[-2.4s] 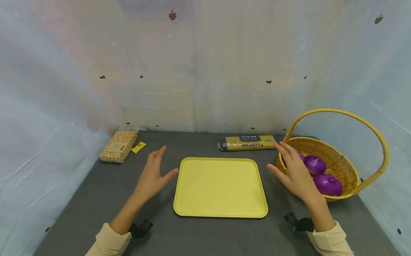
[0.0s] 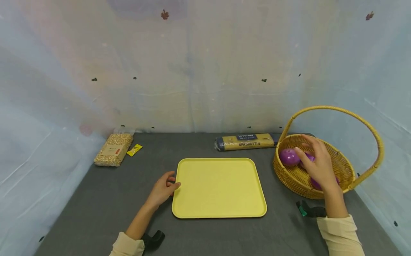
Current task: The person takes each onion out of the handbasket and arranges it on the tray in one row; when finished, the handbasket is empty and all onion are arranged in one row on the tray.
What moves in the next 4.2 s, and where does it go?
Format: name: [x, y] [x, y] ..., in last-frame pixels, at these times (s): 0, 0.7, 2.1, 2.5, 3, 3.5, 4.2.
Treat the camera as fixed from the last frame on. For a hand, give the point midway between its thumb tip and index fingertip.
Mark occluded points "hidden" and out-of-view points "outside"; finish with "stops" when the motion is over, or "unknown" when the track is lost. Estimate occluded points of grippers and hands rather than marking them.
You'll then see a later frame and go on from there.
right hand: [298, 143] [298, 140] [291, 146] [289, 149] [286, 154] stops

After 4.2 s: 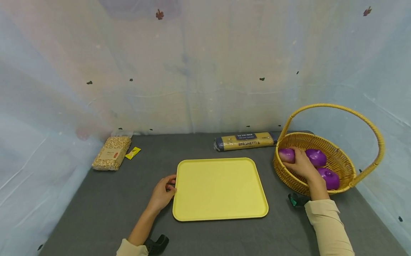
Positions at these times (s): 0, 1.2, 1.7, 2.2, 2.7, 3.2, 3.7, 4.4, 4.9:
purple and white onion: [288, 156] [288, 154] [292, 150] [293, 145] [287, 139] [282, 134] [267, 131] [249, 132] [236, 136]
right hand: [285, 156] [285, 153] [291, 149] [292, 143] [286, 138] [282, 133] [267, 128] [248, 130] [236, 133]

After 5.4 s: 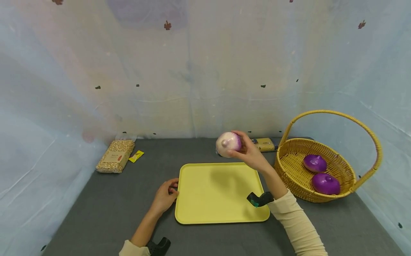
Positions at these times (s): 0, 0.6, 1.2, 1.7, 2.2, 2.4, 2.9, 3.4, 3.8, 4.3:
purple and white onion: [229, 144] [218, 152] [211, 158] [205, 164] [200, 170] [199, 172] [195, 174] [193, 176] [192, 177] [191, 178]
right hand: [228, 143] [217, 150] [210, 156] [203, 162] [198, 168] [197, 170] [193, 171] [191, 173] [190, 175] [187, 176]

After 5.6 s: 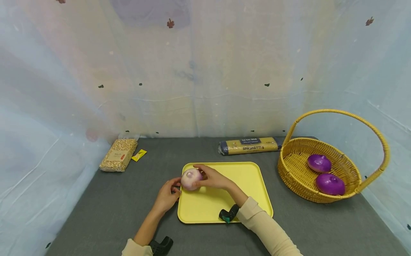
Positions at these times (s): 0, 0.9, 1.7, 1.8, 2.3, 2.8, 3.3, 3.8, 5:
right hand: [191, 175] [199, 164] [226, 150] [230, 148] [249, 141] [269, 137] [284, 134] [295, 132] [306, 136]

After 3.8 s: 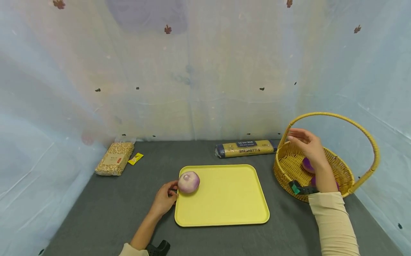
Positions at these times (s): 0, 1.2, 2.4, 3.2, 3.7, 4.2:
right hand: [289, 134] [300, 138] [304, 140] [307, 143] [307, 146] [307, 148]

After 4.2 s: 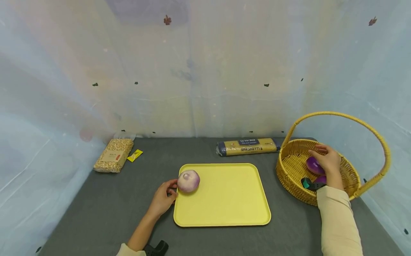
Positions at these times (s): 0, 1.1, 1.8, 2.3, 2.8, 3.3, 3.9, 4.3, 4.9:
small purple onion: [316, 165] [315, 164] [314, 163] [312, 161] [309, 156] [310, 149] [310, 145] [309, 141] [308, 138]
right hand: [312, 148] [308, 155] [306, 157] [304, 156] [299, 152] [301, 145] [302, 139] [301, 136] [299, 133]

